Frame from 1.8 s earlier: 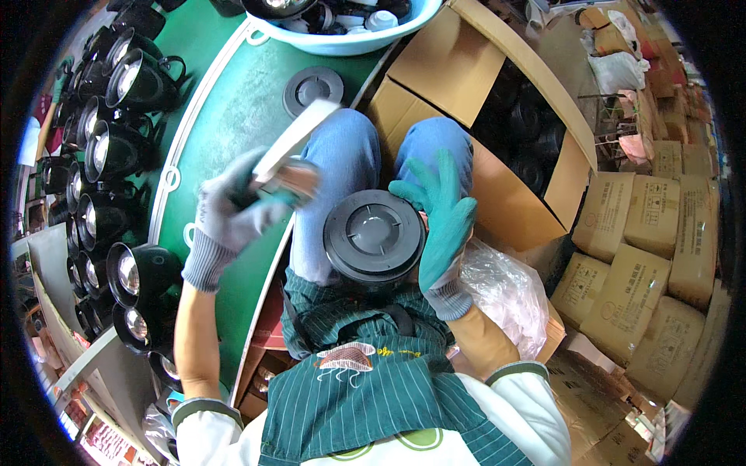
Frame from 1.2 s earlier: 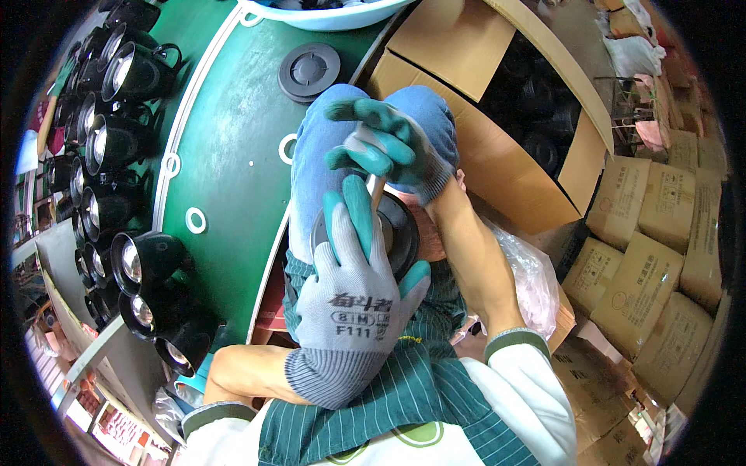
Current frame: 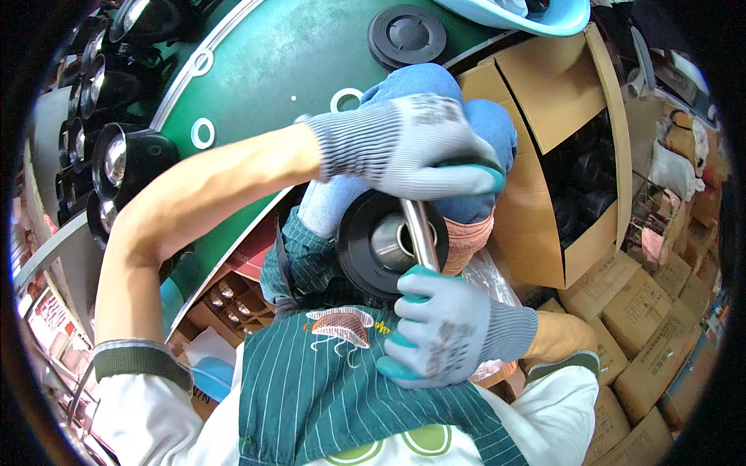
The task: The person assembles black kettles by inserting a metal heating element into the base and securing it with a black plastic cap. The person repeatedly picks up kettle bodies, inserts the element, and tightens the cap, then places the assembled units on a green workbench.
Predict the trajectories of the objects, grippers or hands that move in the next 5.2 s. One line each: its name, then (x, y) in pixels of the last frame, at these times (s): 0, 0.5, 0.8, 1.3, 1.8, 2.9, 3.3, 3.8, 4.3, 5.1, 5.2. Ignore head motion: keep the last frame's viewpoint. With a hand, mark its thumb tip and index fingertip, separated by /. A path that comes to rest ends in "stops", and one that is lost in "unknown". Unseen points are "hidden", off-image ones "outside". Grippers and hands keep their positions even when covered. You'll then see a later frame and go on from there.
metal T-handle wrench: (415, 231) (423, 243) (417, 238) (442, 203) (373, 182) (314, 54) (249, 98) (250, 106) stops
black kettle: (385, 247) (385, 247) (385, 247) (385, 247) (385, 247) (388, 234) (432, 174) outside outside stops
black kettle: outside outside outside outside outside outside outside outside outside (303, 64) (321, 131)
left hand: (476, 180)/(491, 167) (538, 189)/(512, 224) (558, 217)/(520, 250) (412, 233)/(391, 183) (410, 233)/(377, 192) (336, 121)/(315, 76) (281, 160)/(239, 108) outside unknown
right hand: (400, 361)/(413, 345) (353, 389)/(343, 348) (324, 358)/(321, 334) (365, 389)/(335, 364) (463, 128)/(420, 116) (378, 288)/(426, 224) (506, 286)/(557, 166) outside (406, 104)/(367, 100) (325, 180)/(319, 123) (349, 254)/(376, 219)

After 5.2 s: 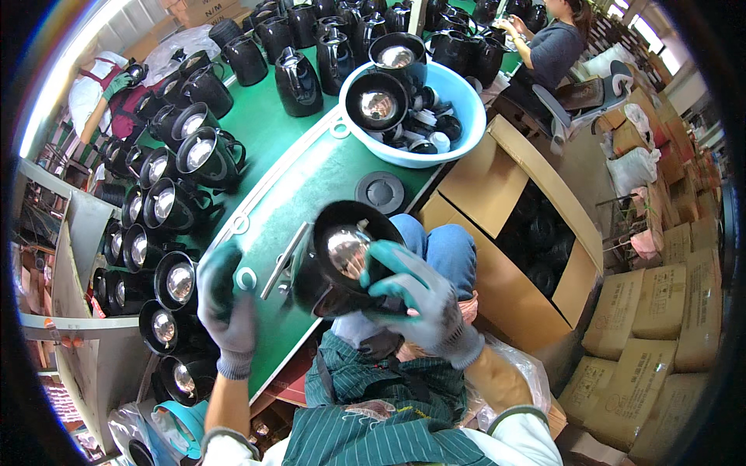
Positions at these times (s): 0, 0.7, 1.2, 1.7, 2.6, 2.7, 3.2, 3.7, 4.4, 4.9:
black kettle: (345, 259) (305, 293) (318, 286) (333, 304) (345, 290) (349, 289) (357, 290) (365, 291) (352, 296) (356, 289)
round black plastic cap: (381, 193) (372, 192) (334, 253) (392, 300) (415, 298) (428, 304) (437, 303) (444, 302) (431, 310) (444, 307)
left hand: (256, 283)/(230, 251) (307, 313)/(308, 293) (317, 304)/(318, 277) (327, 320)/(334, 286) (340, 233)/(345, 224) (342, 233)/(348, 225) (335, 229)/(341, 222) (306, 274)/(311, 258) (316, 273)/(322, 252) (302, 268)/(320, 249)
right hand: (373, 315)/(381, 285) (353, 218)/(384, 178) (346, 307)/(336, 229) (391, 357)/(388, 286) (398, 333)/(428, 255) (418, 328)/(430, 251) (353, 411)/(312, 379) (436, 282)/(427, 250) (421, 342)/(446, 254) (443, 370)/(452, 264)

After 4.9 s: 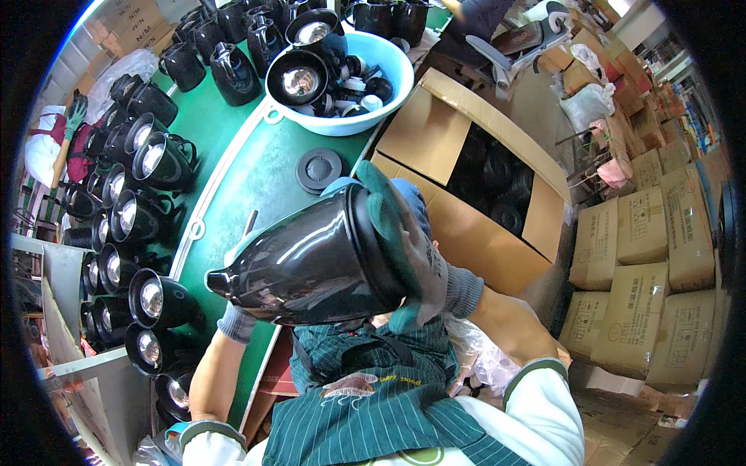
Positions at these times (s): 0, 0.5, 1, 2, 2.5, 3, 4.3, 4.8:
metal T-handle wrench: (249, 224) (249, 224) (249, 224) (249, 224) (249, 224) (368, 242) (404, 247) (376, 267)
black kettle: (312, 262) (321, 254) (316, 265) (430, 267) (373, 286) (368, 289) (371, 300) (371, 300)
round black plastic cap: (379, 247) (405, 236) (413, 253) (378, 269) (369, 273) (380, 267) (373, 281) (373, 281)
left hand: (255, 252)/(271, 230) (264, 246)/(261, 218) (256, 254)/(262, 237) (367, 320)/(356, 231) (262, 271)/(241, 253) (341, 283)/(344, 238) (432, 211)/(421, 229) (365, 290)/(350, 246)
right hand: (394, 315)/(372, 198) (417, 229)/(381, 195) (403, 317)/(398, 208) (438, 233)/(394, 226) (397, 309)/(382, 235) (379, 313)/(366, 229) (440, 353)/(436, 335) (421, 222)/(422, 260)

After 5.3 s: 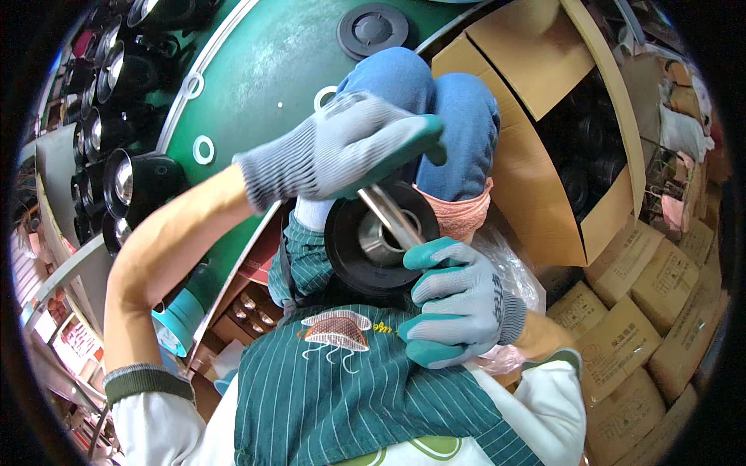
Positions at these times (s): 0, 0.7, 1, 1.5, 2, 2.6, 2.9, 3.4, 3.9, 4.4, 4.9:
metal T-handle wrench: (390, 224) (375, 163) (272, 71) (237, 97) stops
black kettle: (375, 245) (375, 245) (389, 228) (349, 122) outside outside stops
black kettle: (169, 2) (169, 2) (169, 2) (169, 2) (169, 2) outside (226, 24) (316, 200) (260, 164) (274, 176) (281, 187)
round black plastic cap: (375, 242) (375, 242) (399, 221) (464, 65) hidden hidden hidden hidden hidden hidden hidden
round black plastic cap: (374, 31) (374, 31) (374, 31) (374, 31) (374, 31) (374, 31) (374, 31) (374, 31) (367, 30) (307, 164) (357, 223)
left hand: (425, 137)/(428, 151) (488, 83)/(490, 103) (263, 95)/(256, 71) (298, 216)/(252, 134) outside (177, 18)/(166, 3) (188, 126)/(180, 87) (262, 190)/(281, 156) (255, 198)/(262, 170) (261, 176)/(271, 147) (235, 153)/(271, 136)
right hand: (419, 350)/(427, 327) (350, 334)/(330, 294) (382, 290)/(420, 197) (485, 118)/(445, 96) (380, 76)/(341, 77) (333, 141)/(311, 122) (263, 125)/(226, 54) (371, 338)/(409, 295) (343, 58)/(378, 2) (319, 256)/(288, 99) (334, 308)/(373, 165)

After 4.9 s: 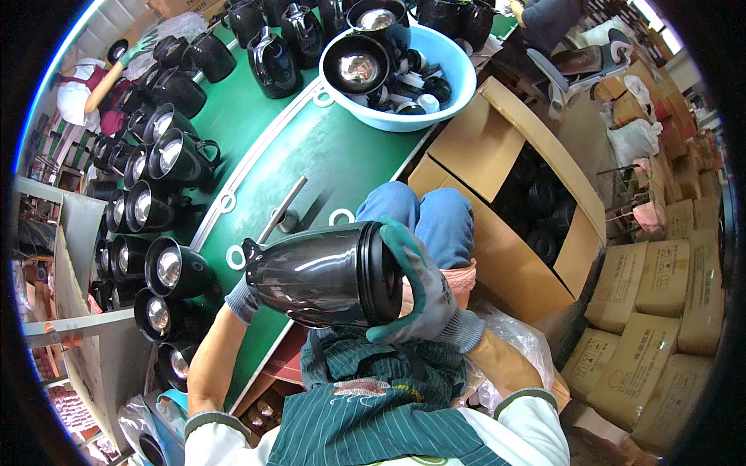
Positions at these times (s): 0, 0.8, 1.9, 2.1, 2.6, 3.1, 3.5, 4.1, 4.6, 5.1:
black kettle: (321, 275) (335, 275) (336, 289) (337, 293) (331, 269) (336, 278) (334, 269) (346, 284) (428, 292) (433, 288)
round black plastic cap: (384, 274) (373, 273) (410, 297) (373, 296) (408, 269) (415, 279) (409, 269) (419, 278) hidden hidden
left hand: (281, 253)/(304, 244) (329, 267)/(343, 249) (320, 255)/(322, 235) (345, 270)/(344, 249) (300, 235)/(306, 222) (314, 253)/(318, 233) (298, 242)/(315, 227) (299, 245)/(308, 226) (372, 338)/(390, 215) (294, 250)/(293, 227)
right hand: (372, 343)/(390, 236) (342, 344)/(364, 239) (371, 361)/(385, 261) (364, 351)/(349, 286) (409, 328)/(429, 237) (403, 349)/(409, 244) (394, 336)/(395, 239) (422, 314)/(433, 229) (459, 272)/(460, 241) (487, 232)/(468, 216)

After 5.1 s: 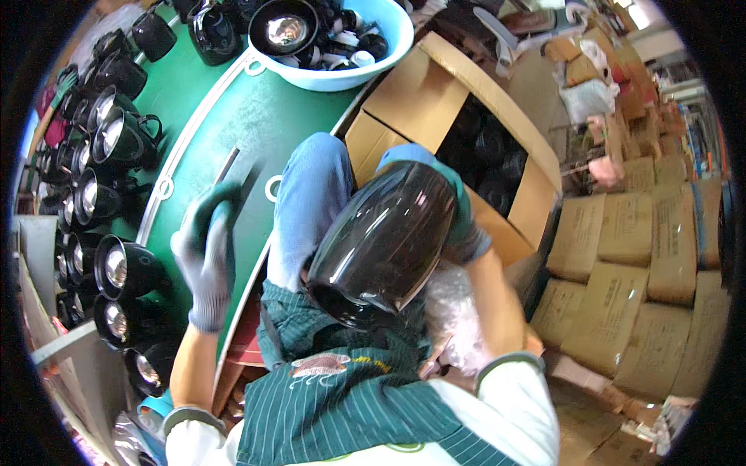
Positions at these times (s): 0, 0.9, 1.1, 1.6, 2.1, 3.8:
metal T-handle wrench: (226, 169) (226, 169) (226, 169) (232, 178) (351, 217) (202, 192)
black kettle: (379, 245) (392, 249) (388, 239) (344, 245) (361, 256) (338, 207)
round black plastic cap: hidden hidden hidden (343, 236) (362, 248) hidden
left hand: (226, 220)/(223, 197) (330, 326)/(360, 281) (336, 292)/(288, 217) (228, 197)/(219, 180) (343, 270)/(325, 212) (217, 215)/(180, 195)
right hand: (431, 180)/(409, 166) (474, 279)/(445, 252) (464, 211)/(426, 193) (351, 234)/(362, 179) (373, 157)/(341, 152) (393, 232)/(404, 168)

